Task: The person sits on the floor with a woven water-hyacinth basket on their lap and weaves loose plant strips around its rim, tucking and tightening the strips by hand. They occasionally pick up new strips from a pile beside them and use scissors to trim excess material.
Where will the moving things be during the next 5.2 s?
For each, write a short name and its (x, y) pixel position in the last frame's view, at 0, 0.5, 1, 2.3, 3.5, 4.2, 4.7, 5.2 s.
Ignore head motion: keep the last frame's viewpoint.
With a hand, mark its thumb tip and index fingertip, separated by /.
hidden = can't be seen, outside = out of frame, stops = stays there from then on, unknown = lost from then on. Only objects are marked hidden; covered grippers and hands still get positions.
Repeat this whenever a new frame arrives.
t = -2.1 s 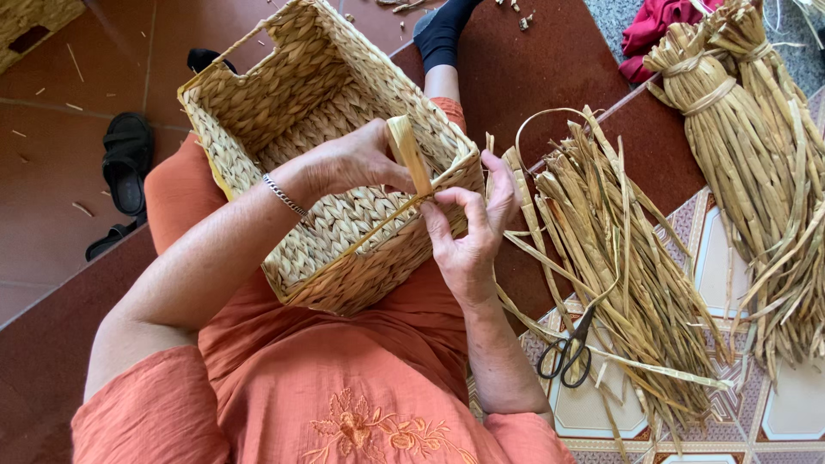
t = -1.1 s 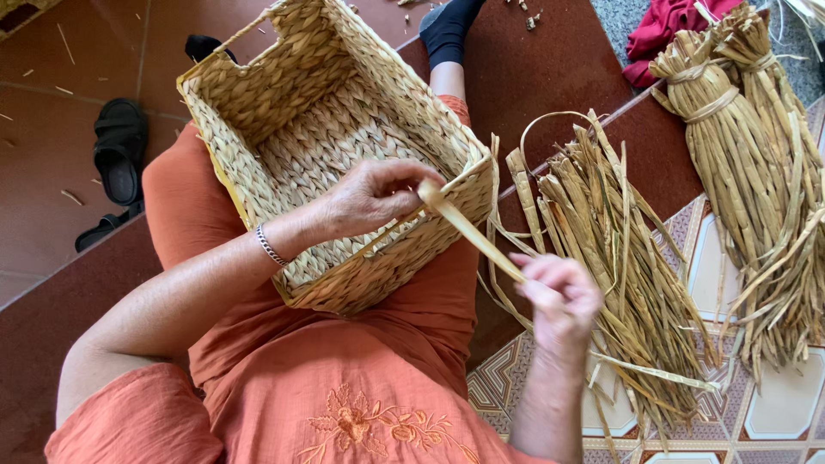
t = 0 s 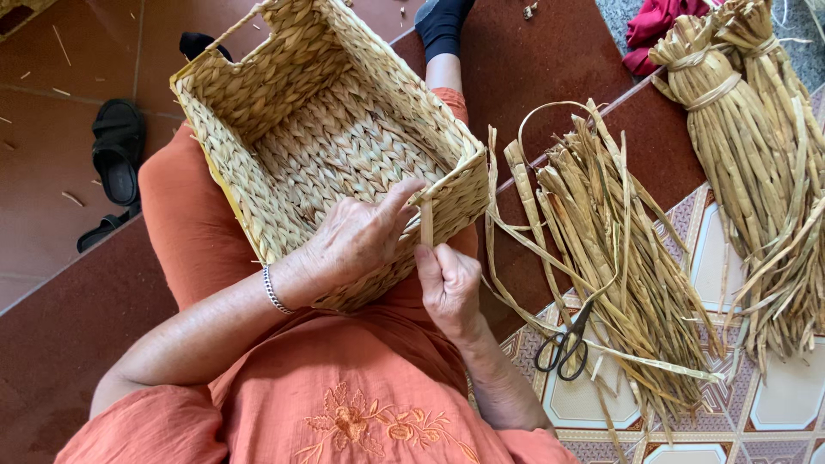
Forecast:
flat tan hyacinth strip: (427, 226) (428, 230) (333, 198) (406, 270) (390, 236) (391, 248) (388, 257) (354, 213)
left hand: (405, 216)/(415, 182) (410, 224)/(424, 192) (361, 202)/(362, 218) (384, 227)/(392, 211) (362, 214)/(310, 133) (412, 208)/(410, 206) (379, 254)/(401, 222) (369, 216)/(367, 167)
right hand: (421, 247)/(430, 275) (423, 260)/(440, 279) (402, 252)/(393, 262) (396, 254)/(411, 274) (391, 242)/(388, 236) (372, 271)/(391, 263) (379, 267)/(399, 266) (391, 211)/(395, 199)

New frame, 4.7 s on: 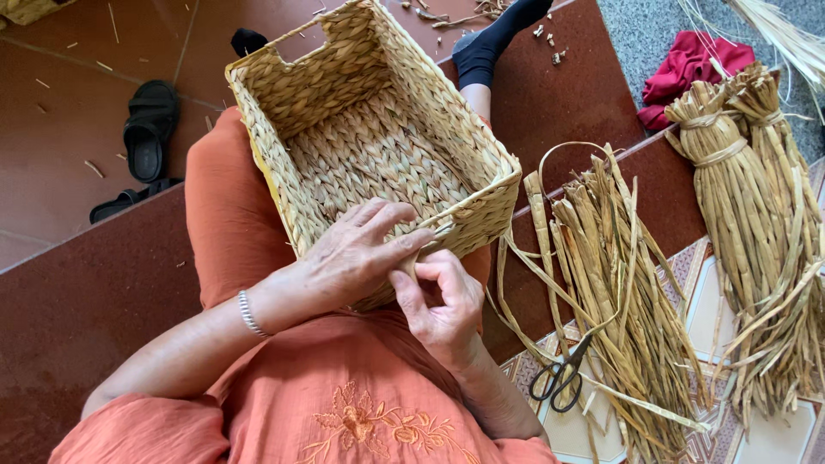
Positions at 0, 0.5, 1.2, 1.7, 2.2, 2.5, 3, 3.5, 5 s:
woven rectangular basket: (371, 152) (372, 155) (378, 152) (378, 150) (383, 150) (381, 151) (379, 157) (379, 158) (387, 141)
flat tan hyacinth strip: (407, 264) (378, 219) (418, 218) (414, 205) (414, 200) (401, 217) (401, 232) (413, 246) (418, 207)
left hand: (397, 260)/(424, 232) (390, 224)/(395, 177) (419, 231)/(414, 222) (438, 233)/(432, 185) (394, 208)/(405, 188) (376, 216)/(386, 213) (390, 231)/(409, 224) (409, 237)/(422, 202) (405, 213)/(415, 196)
right hand: (398, 272)/(416, 274) (415, 221)/(421, 210) (424, 204)/(429, 192) (426, 187)/(424, 176) (430, 187)/(428, 175) (434, 196)/(432, 187) (446, 210)/(443, 199) (413, 264)/(418, 239) (418, 234)/(432, 212)

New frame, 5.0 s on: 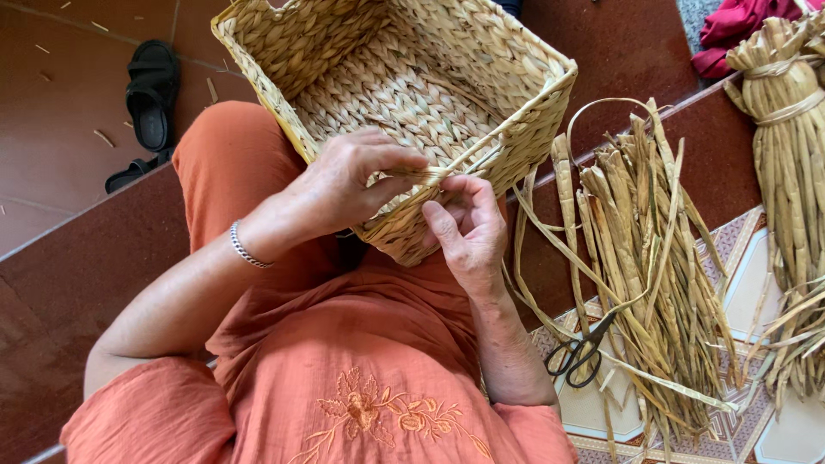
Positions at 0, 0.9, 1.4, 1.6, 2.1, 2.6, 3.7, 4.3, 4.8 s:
flat tan hyacinth strip: (428, 177) (433, 183) (433, 180) (434, 180) (434, 181) (428, 195) (412, 214) (351, 205) (315, 196)
left hand: (414, 184)/(424, 165) (414, 180)/(422, 170) (420, 192)/(425, 180) (418, 195)/(424, 183) (419, 194)/(420, 194) (415, 212)/(424, 175) (400, 217)/(407, 195) (345, 187)/(343, 182) (308, 178)/(300, 170)
right hand: (429, 206)/(444, 182) (425, 208)/(457, 192) (427, 206)/(447, 200) (429, 210)/(443, 204) (426, 214)/(438, 200) (431, 221)/(442, 216) (399, 233)/(406, 250) (489, 214)/(481, 219) (530, 206)/(537, 207)

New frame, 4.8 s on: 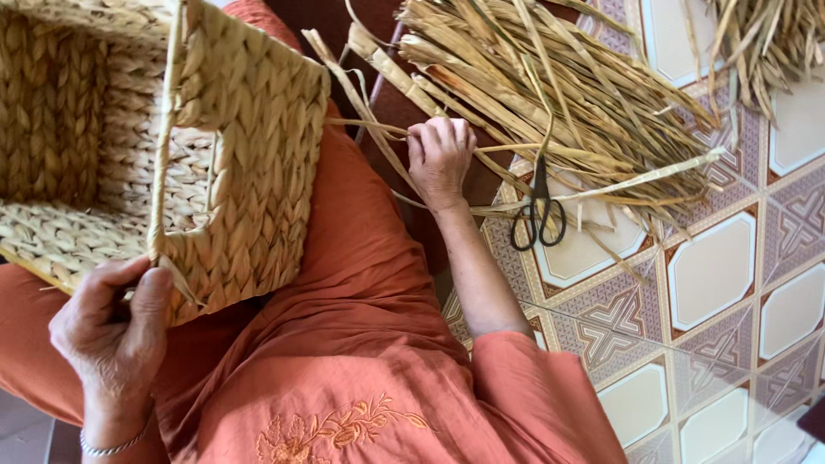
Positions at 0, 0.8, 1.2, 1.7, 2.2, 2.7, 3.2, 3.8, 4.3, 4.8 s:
woven rectangular basket: (155, 155) (161, 136) (144, 141) stops
flat tan hyacinth strip: (177, 277) (153, 254) (161, 267) stops
black scissors: (539, 210) (539, 210) (541, 195) (512, 206) (483, 209) (504, 215) (462, 262) (452, 238) (451, 222) hidden
pale narrow hyacinth strip: (477, 211) (477, 211) (477, 211) (477, 211) (477, 212) (453, 184) (442, 192) (431, 191) (434, 202) (408, 207)
left hand: (159, 266)/(147, 264) (180, 263)/(183, 257) (258, 260)/(263, 262) (438, 247)/(439, 225) (483, 168)/(481, 166) (412, 124)/(422, 134) (386, 136)/(398, 154) (386, 138)/(399, 157) (390, 148)/(399, 159) (405, 198)/(415, 206)
right hand: (401, 118)/(407, 114) (396, 163)/(406, 152) (487, 191)/(491, 188) (512, 182)/(511, 181) (463, 212)/(489, 193) (492, 202)/(506, 193) (469, 239)/(419, 231) (468, 202)/(409, 215) (418, 204)/(441, 185) (425, 187)/(417, 180)

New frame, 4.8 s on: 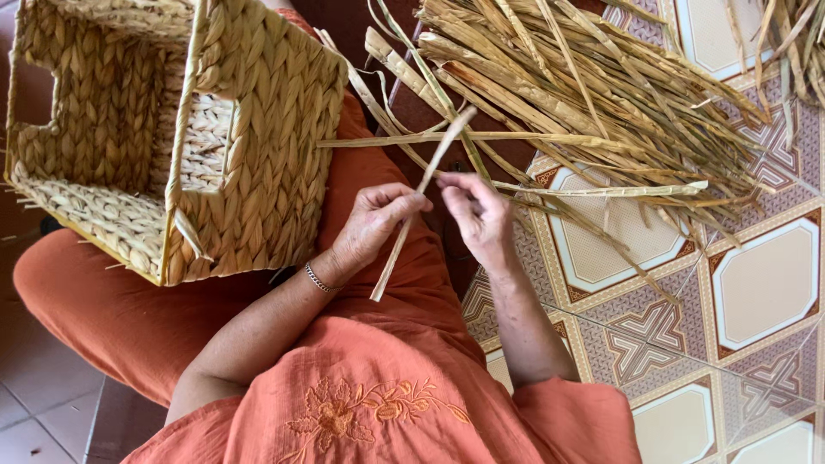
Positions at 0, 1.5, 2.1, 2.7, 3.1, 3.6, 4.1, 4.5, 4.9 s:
woven rectangular basket: (174, 135) (174, 135) (174, 135) (195, 136) stops
pale narrow hyacinth strip: (421, 196) (412, 167) (346, 106) (265, 95) (257, 102) (259, 105) (268, 100) stops
left hand: (425, 194)/(435, 202) (389, 243)/(396, 242) (243, 173)/(244, 158) (258, 101)/(255, 107) (258, 107)/(263, 92) (263, 113)/(266, 95) (239, 80)/(266, 91) (267, 102)/(275, 96) (274, 100)/(283, 92)
right hand: (446, 184)/(440, 177) (444, 99)/(439, 100) (377, 106)/(382, 109) (297, 108)/(291, 95) (293, 112)/(276, 99) (297, 111)/(277, 102) (300, 107)/(293, 96) stops

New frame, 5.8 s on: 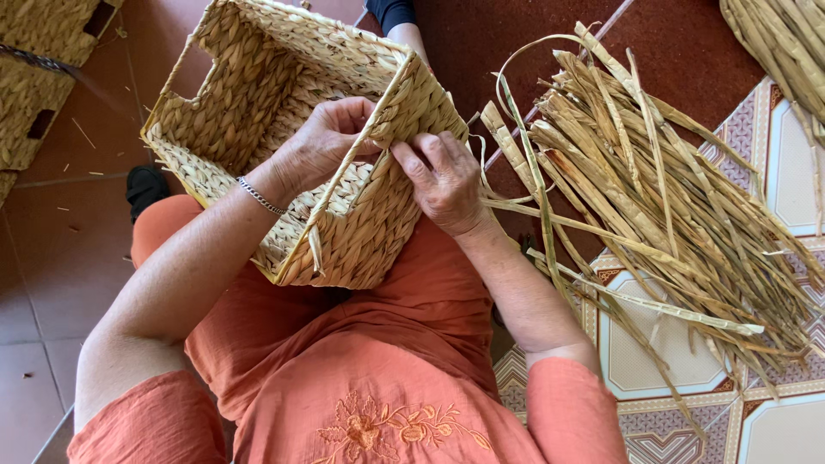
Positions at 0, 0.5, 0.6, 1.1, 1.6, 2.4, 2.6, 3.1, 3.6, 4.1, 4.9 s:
pale narrow hyacinth strip: (387, 147) (387, 147) (387, 146) (398, 144) (387, 150) (393, 148) (391, 148) (421, 147) (499, 199) (426, 160) (406, 141)
left hand: (387, 135)/(387, 128) (377, 141)/(388, 130) (378, 140)/(387, 131) (388, 142)/(393, 124) (381, 147)/(391, 129) (387, 147)/(398, 126) (386, 144)/(397, 127) (376, 143)/(369, 145) (388, 150)/(393, 127) (400, 147)/(407, 116) (389, 132)/(398, 138)
right hand: (410, 151)/(395, 139) (396, 147)/(396, 143) (404, 150)/(396, 144) (415, 149)/(412, 142) (407, 148)/(399, 142) (402, 147)/(407, 143) (401, 149)/(402, 145) (438, 144)/(443, 141) (484, 201)/(473, 175) (455, 182)/(460, 196) (478, 147)/(477, 156)

